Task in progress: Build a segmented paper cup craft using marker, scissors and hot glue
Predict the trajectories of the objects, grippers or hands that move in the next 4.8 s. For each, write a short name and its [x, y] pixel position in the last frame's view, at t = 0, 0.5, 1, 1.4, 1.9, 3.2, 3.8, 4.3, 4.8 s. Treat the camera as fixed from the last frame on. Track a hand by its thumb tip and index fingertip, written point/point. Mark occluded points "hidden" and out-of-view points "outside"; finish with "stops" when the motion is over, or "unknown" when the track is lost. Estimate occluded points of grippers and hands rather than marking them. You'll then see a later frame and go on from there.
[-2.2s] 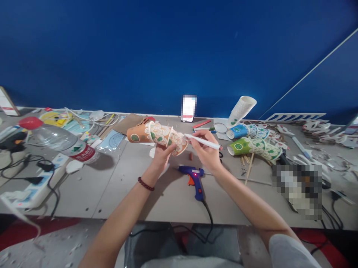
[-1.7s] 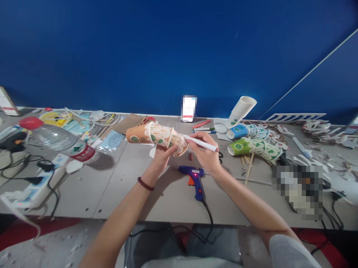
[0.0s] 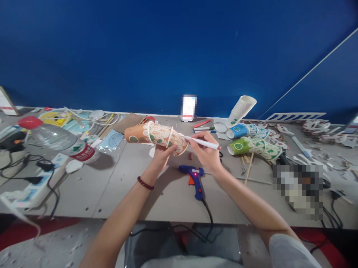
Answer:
orange segmented paper cup fish: [157, 135] [158, 135] [159, 135] [159, 135] [160, 136] [156, 134] [148, 135] [148, 135] [156, 135]
white marker pen: [202, 142] [203, 140] [203, 140] [203, 141] [203, 141] [211, 138] [196, 147] [193, 150] [204, 132]
left hand: [177, 145]/[172, 130] [179, 148]/[176, 135] [181, 149]/[177, 134] [182, 150]/[178, 135] [182, 150]/[179, 136] [174, 141]/[169, 129] [167, 136]/[158, 130] [166, 135]/[160, 131] [154, 134]/[166, 132]
right hand: [191, 140]/[192, 140] [191, 138]/[191, 132] [189, 141]/[191, 133] [189, 141]/[190, 134] [189, 141]/[190, 134] [203, 132]/[197, 125] [195, 152]/[191, 147] [193, 154]/[189, 149] [192, 138]/[196, 129]

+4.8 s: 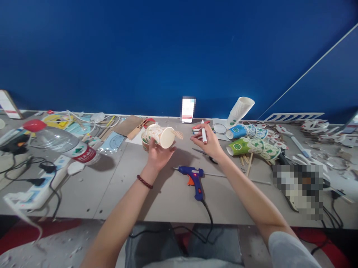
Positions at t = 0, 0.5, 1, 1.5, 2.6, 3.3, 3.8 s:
white marker pen: [204, 133] [197, 140] [197, 142] [201, 140] [204, 132] [203, 138] [202, 137]
brown marker cap: [189, 153] [187, 149] [185, 143] [179, 140] [194, 137] hidden hidden
left hand: [154, 135]/[166, 133] [154, 139]/[172, 136] [151, 138]/[170, 137] [145, 137]/[166, 136] [162, 139]/[167, 136] [171, 140]/[168, 138] [170, 139]/[168, 138]
right hand: [192, 140]/[195, 130] [186, 143]/[189, 136] [188, 140]/[185, 135] [195, 141]/[195, 139] [194, 135]/[194, 137] [201, 140]/[201, 144] [199, 139]/[201, 144]

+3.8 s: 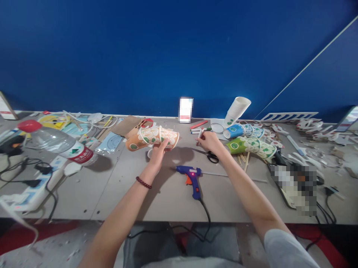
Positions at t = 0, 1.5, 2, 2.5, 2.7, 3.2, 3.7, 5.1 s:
orange segmented paper cup fish: [152, 136] [151, 136] [149, 135] [147, 134] [144, 133] [145, 133] [149, 133] hidden
white marker pen: [200, 136] hidden [191, 135] stops
blue hot glue gun: [193, 175] [193, 175] [193, 175] [193, 175] [193, 175] [193, 175] [196, 175] [214, 149]

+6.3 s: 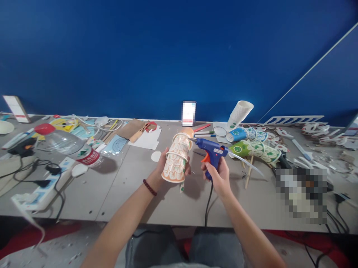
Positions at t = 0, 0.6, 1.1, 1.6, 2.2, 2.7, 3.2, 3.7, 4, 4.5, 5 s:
orange segmented paper cup fish: [178, 153] [179, 155] [180, 155] [180, 155] [180, 154] [179, 153] [179, 152] [179, 152] [179, 151] [168, 144] [113, 138]
blue hot glue gun: [213, 151] [212, 153] [212, 154] [212, 154] [211, 155] [211, 157] [211, 160] [207, 164] [207, 164] [219, 148] [177, 169]
left hand: [167, 147]/[186, 158] [169, 149]/[188, 160] [170, 150]/[189, 160] [170, 151]/[189, 160] [170, 150]/[189, 161] [170, 149]/[188, 160] [170, 149]/[188, 159] [171, 149]/[187, 159] [171, 148]/[187, 158] [154, 142]/[177, 149] [118, 133]/[127, 140]
right hand: [206, 162]/[209, 161] [204, 164]/[209, 163] [205, 164]/[209, 163] [205, 164]/[209, 163] [204, 165]/[208, 163] [205, 166]/[209, 164] [205, 167]/[209, 164] [204, 168]/[208, 165] [204, 169]/[206, 165] [211, 159]/[211, 160] [177, 175]/[183, 183]

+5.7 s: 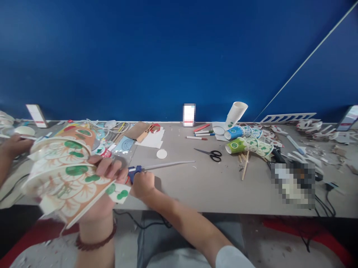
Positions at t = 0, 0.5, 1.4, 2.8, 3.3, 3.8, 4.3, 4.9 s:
orange segmented paper cup fish: [70, 171] [125, 153] [168, 139] [160, 139] [176, 137] [187, 136] [206, 129] [201, 134]
blue hot glue gun: [133, 173] [156, 172] [131, 173] stops
right hand: [128, 182]/[136, 182] [151, 187]/[154, 179] [248, 146]/[245, 151] [298, 187]/[296, 180] [195, 142]/[191, 145] [202, 140]/[202, 144] [220, 137]/[219, 141] [219, 137]/[217, 144]

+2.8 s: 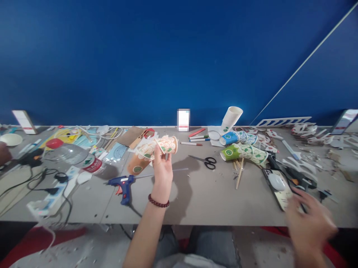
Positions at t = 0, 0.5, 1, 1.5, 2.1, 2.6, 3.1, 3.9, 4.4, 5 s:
orange segmented paper cup fish: [151, 149] [168, 146] [180, 143] [200, 136] [195, 141] [191, 140] [178, 133] [175, 136] [171, 138] [177, 141]
left hand: [156, 145]/[158, 142] [172, 139]/[178, 140] [185, 137]/[189, 142] [178, 142]/[182, 143] [172, 140]/[179, 142] [181, 148]/[184, 143] [172, 144]/[177, 139] [167, 141]/[174, 140] [164, 139]/[171, 138] [169, 140]/[177, 142]
right hand: [291, 197]/[289, 190] [188, 151]/[185, 153] [195, 149]/[196, 152] [214, 144]/[213, 148] [213, 145]/[211, 151] [210, 148]/[211, 143] [215, 157]/[213, 154] [211, 164]/[210, 163] [205, 160]/[208, 157] [197, 166]/[201, 164]

